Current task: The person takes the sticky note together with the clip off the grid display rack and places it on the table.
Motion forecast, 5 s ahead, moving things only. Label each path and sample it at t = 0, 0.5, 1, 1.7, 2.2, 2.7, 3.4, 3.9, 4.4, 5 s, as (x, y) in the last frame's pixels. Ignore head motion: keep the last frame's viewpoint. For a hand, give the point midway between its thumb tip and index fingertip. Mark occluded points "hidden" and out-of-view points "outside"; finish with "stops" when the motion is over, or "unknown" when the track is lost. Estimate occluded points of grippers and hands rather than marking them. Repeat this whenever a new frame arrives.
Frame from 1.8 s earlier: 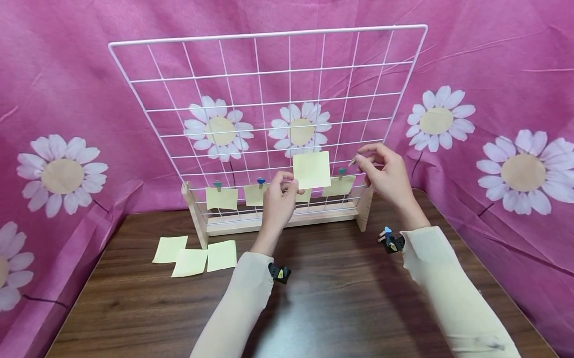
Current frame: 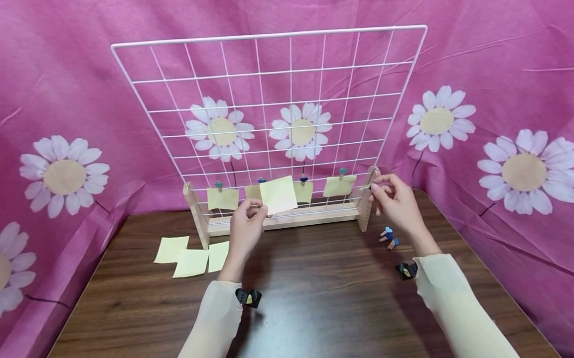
yellow sticky note: (279, 195) (273, 204) (269, 212) (263, 225) (260, 234) (258, 244) stops
wooden clip with dark green top: (366, 187) (368, 194) (373, 201) (377, 210) (380, 214) (377, 218) (377, 226) stops
left hand: (271, 208) (265, 215) (259, 225) (253, 238) (249, 250) (250, 258) (249, 261) (247, 261) (247, 259) (249, 253)
right hand: (381, 185) (383, 192) (387, 199) (392, 209) (394, 212) (391, 217) (391, 226) (390, 229) (391, 223) (387, 213)

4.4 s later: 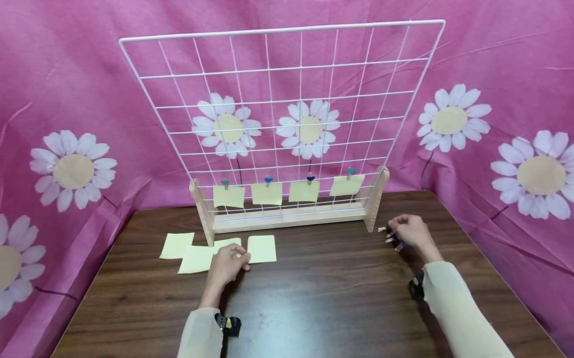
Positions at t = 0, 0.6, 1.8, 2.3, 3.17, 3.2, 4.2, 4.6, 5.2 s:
left hand: (252, 257) (254, 251) (279, 231) (300, 223) (322, 209) (322, 209) (338, 196) (340, 195) (340, 192)
right hand: (399, 224) (396, 214) (386, 198) (383, 191) (372, 176) (372, 175) (359, 168) stops

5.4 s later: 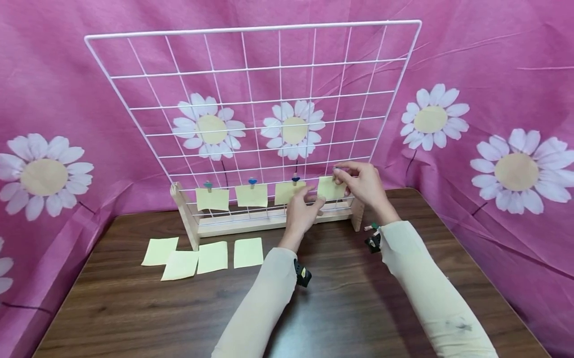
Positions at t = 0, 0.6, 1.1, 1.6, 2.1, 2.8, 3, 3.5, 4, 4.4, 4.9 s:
yellow sticky note: (332, 187) (331, 189) (332, 189) (329, 189) (325, 190) (320, 191) (317, 192) (313, 198) (304, 202) (295, 208) (282, 219)
wooden clip with teal top: (335, 175) (336, 176) (336, 176) (336, 175) (339, 173) (346, 175) (347, 176) (351, 180) (356, 185) (360, 190) (365, 200)
left hand: (327, 191) (329, 198) (327, 201) (322, 199) (317, 199) (311, 202) (309, 204) (305, 209) (296, 215) (288, 221) (274, 233)
right hand: (341, 169) (341, 168) (341, 168) (344, 166) (349, 164) (356, 168) (357, 170) (359, 174) (364, 181) (369, 187) (376, 198)

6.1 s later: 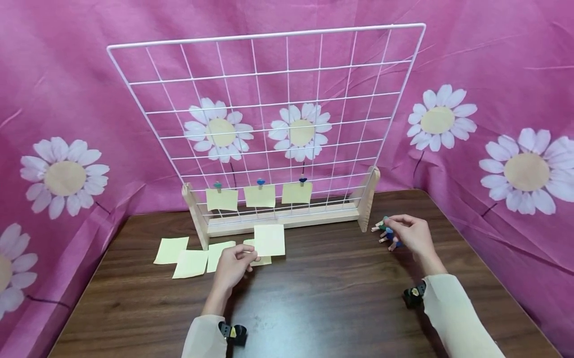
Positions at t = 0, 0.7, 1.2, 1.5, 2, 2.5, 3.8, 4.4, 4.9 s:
yellow sticky note: (270, 240) (263, 250) stops
left hand: (262, 255) (255, 263) (252, 265) (252, 265) (250, 265) (249, 263) (260, 248) (275, 232) (284, 217)
right hand: (395, 221) (395, 224) (394, 228) (393, 228) (393, 228) (398, 228) (375, 211) (359, 198) (345, 189)

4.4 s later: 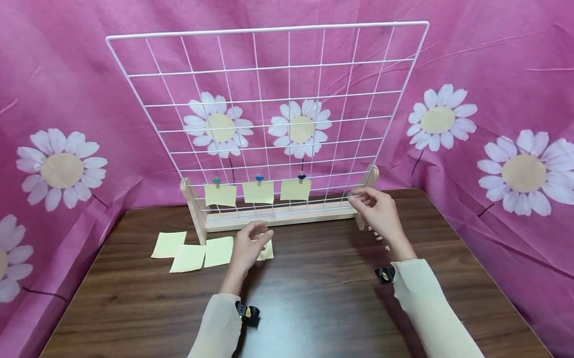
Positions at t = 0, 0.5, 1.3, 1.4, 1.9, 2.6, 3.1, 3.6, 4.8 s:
left hand: (273, 229) (282, 214) (289, 205) (290, 204) (292, 202) (291, 201) (296, 201) (296, 202) (292, 207)
right hand: (358, 197) (343, 188) (317, 181) (314, 179) (306, 173) (304, 173) stops

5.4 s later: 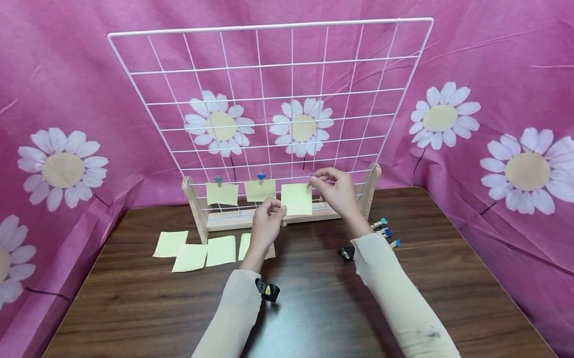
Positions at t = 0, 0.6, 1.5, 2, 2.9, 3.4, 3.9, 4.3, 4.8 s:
yellow sticky note: (297, 199) (290, 205) (289, 217) (284, 222) (280, 229) (279, 230) (279, 231) (280, 235) (280, 240)
wooden clip with dark purple top: (310, 184) (324, 190) (337, 197) (344, 201) (359, 211) (374, 216) (383, 219) (385, 223) (383, 229)
left hand: (290, 208) (283, 213) (280, 225) (277, 229) (273, 238) (272, 239) (272, 244) (272, 248) (273, 253)
right hand: (317, 177) (332, 184) (349, 194) (354, 200) (370, 211) (387, 216) (396, 219) (398, 222) (395, 228)

